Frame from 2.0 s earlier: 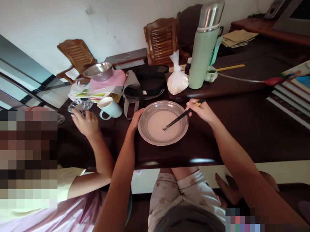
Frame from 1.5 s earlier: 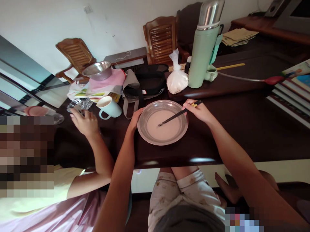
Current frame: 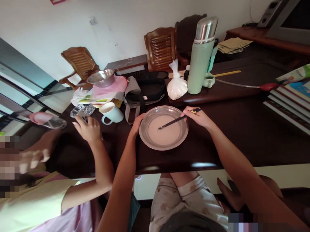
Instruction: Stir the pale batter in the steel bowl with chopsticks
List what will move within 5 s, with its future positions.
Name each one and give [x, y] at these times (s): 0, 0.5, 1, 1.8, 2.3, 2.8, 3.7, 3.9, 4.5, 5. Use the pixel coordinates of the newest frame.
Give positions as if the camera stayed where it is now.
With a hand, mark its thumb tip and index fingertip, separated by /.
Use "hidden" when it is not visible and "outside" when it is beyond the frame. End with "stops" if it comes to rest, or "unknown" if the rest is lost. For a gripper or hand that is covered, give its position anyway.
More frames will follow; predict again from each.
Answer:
pair of black chopsticks: [180, 119] [185, 115] [187, 118] [182, 118] [187, 114] [185, 118] [186, 116] [183, 119] [188, 116] [183, 118]
left hand: [75, 119]/[77, 119] [80, 118]/[82, 116] [77, 122]/[79, 118] [78, 122]/[86, 111] [76, 125]/[77, 117] [147, 115]/[150, 115] [146, 115]/[150, 114] [146, 115]/[150, 114] [74, 123]/[82, 111] [135, 115]/[140, 115]

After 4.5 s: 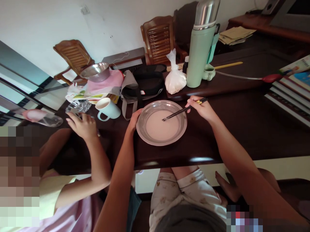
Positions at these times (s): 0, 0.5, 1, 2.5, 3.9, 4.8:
left hand: [61, 119]/[70, 107] [129, 110]/[135, 110] [74, 116]/[86, 108] [70, 118]/[73, 111] [141, 110]/[146, 110] [141, 110]/[146, 109]

